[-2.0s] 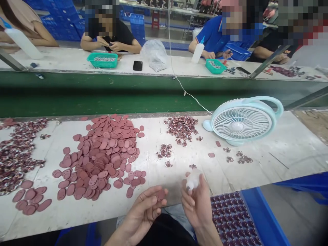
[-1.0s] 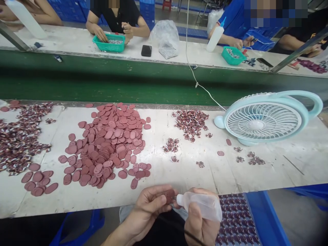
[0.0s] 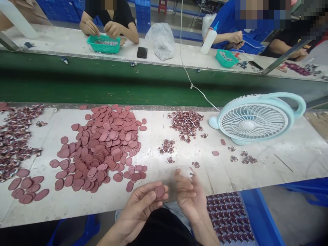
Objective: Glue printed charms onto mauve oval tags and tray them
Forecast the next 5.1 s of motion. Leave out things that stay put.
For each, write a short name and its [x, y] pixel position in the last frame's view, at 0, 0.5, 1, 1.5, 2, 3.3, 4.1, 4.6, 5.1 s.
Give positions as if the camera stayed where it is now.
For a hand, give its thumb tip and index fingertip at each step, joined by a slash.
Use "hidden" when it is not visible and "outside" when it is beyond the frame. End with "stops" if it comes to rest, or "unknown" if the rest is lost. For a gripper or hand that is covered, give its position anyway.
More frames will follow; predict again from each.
clear glue bottle: [186, 173] [178, 173] stops
mauve oval tag: [160, 191] [152, 186] [160, 197] [168, 205] [168, 205] [210, 220] outside outside outside
printed charm: [196, 164] [196, 164] [197, 200] [172, 202] [172, 203] [215, 218] outside outside outside
mauve oval tag: hidden hidden hidden hidden hidden hidden hidden [195, 239] [189, 231]
left hand: [157, 191]/[161, 183] [149, 185]/[152, 179] [159, 196]/[162, 188] [167, 209]/[166, 198] [167, 209]/[165, 217] [139, 180]/[138, 175] unknown
right hand: [193, 168]/[181, 170] [197, 170]/[195, 164] [194, 198]/[194, 198] [171, 208]/[166, 206] [170, 210]/[167, 209] [218, 220]/[212, 216] outside outside outside

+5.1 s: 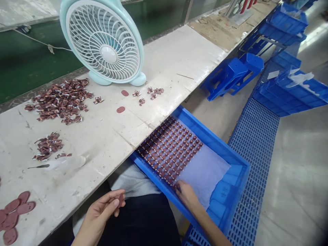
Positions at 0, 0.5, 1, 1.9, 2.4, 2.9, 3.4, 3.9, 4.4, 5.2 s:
mauve oval tag: [121, 200] [121, 200] [120, 200] [120, 200] [100, 208] [71, 219] [24, 238] outside outside outside
printed charm: [63, 156] [63, 156] [63, 156] [63, 156] [63, 156] [63, 156] [63, 156] [63, 156] [60, 167] [54, 186]
left hand: [121, 196]/[123, 191] [121, 197]/[124, 192] [121, 197]/[123, 192] [118, 198]/[122, 192] [110, 200]/[117, 193] [48, 240]/[72, 215] outside/[16, 215] outside outside outside

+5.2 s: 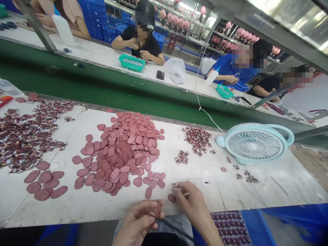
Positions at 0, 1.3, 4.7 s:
mauve oval tag: [157, 210] [199, 230] hidden
printed charm: [177, 186] [200, 228] hidden
mauve oval tag: [172, 198] [172, 198] [191, 222]
left hand: [157, 212]/[156, 205] [199, 231]/[196, 240] [206, 225]/[195, 213]
right hand: [177, 188]/[174, 186] [203, 234]/[201, 233] outside/[222, 245]

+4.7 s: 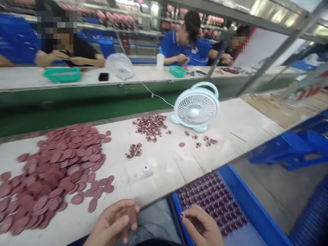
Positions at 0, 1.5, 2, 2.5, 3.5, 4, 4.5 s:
mauve oval tag: [132, 215] [86, 225] [85, 227] [84, 225] [81, 229] [91, 232] [89, 232]
printed charm: hidden [110, 196] [110, 196] [110, 196] [114, 212] [95, 228] [92, 228]
left hand: [130, 213]/[133, 203] [99, 227]/[110, 212] [99, 229]/[109, 214] [98, 228]/[106, 213] [95, 229]/[102, 219] [106, 236]/[106, 229] [105, 233]/[106, 241]

